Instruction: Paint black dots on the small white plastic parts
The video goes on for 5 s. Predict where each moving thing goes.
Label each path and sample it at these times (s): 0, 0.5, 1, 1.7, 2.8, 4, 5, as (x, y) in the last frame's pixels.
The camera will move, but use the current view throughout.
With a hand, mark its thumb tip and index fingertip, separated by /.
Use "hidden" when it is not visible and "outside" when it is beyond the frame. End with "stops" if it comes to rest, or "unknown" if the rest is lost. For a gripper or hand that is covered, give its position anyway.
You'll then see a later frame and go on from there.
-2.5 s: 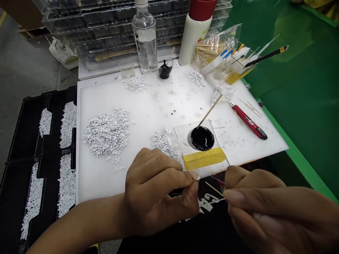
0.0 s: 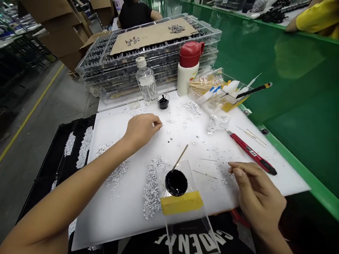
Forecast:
left hand: (161, 124)/(158, 126) (154, 113)/(156, 112) (158, 126)/(155, 124) (158, 126)/(156, 123) (160, 133)/(157, 131) (163, 127)/(160, 119) (147, 121)/(147, 124)

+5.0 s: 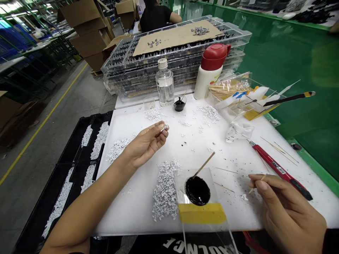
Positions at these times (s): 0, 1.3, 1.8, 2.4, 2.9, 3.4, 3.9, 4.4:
small white plastic part: (166, 128) (160, 170) (153, 127) hidden hidden hidden hidden hidden
left hand: (164, 122)/(164, 125) (160, 169)/(157, 173) (152, 128)/(153, 129) (168, 119)/(166, 119) (172, 136)/(175, 136) (174, 141)/(178, 142) (163, 116)/(159, 114) (178, 118)/(175, 115)

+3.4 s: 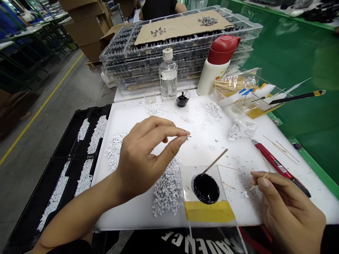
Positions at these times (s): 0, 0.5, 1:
left hand: (182, 136)/(186, 137) (165, 111)/(161, 109) (180, 114)/(177, 110)

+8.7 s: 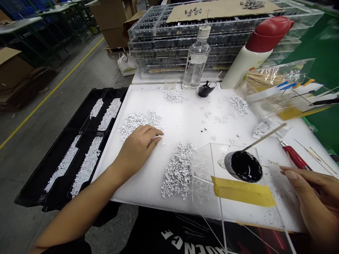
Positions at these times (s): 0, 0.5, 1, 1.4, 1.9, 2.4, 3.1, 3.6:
thin wooden toothpick: hidden hidden hidden (274, 168) (265, 167) (273, 165) (258, 158) (263, 158)
small white plastic part: (163, 143) (166, 144) (168, 148) (167, 140) (167, 136) (168, 137) (168, 137) (164, 133)
left hand: (160, 137)/(163, 137) (164, 144)/(163, 143) (165, 145)/(165, 148) (166, 141)/(163, 141) (165, 138)/(162, 134) (166, 140)/(162, 136) (166, 139)/(164, 134) (162, 134)/(158, 130)

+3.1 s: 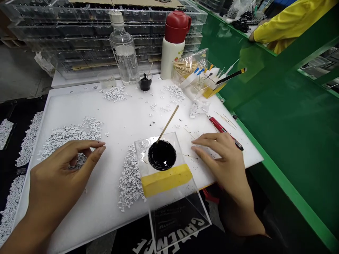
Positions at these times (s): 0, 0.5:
small white plastic part: (105, 145) (95, 143)
left hand: (103, 148)/(102, 143) (93, 145)/(90, 142)

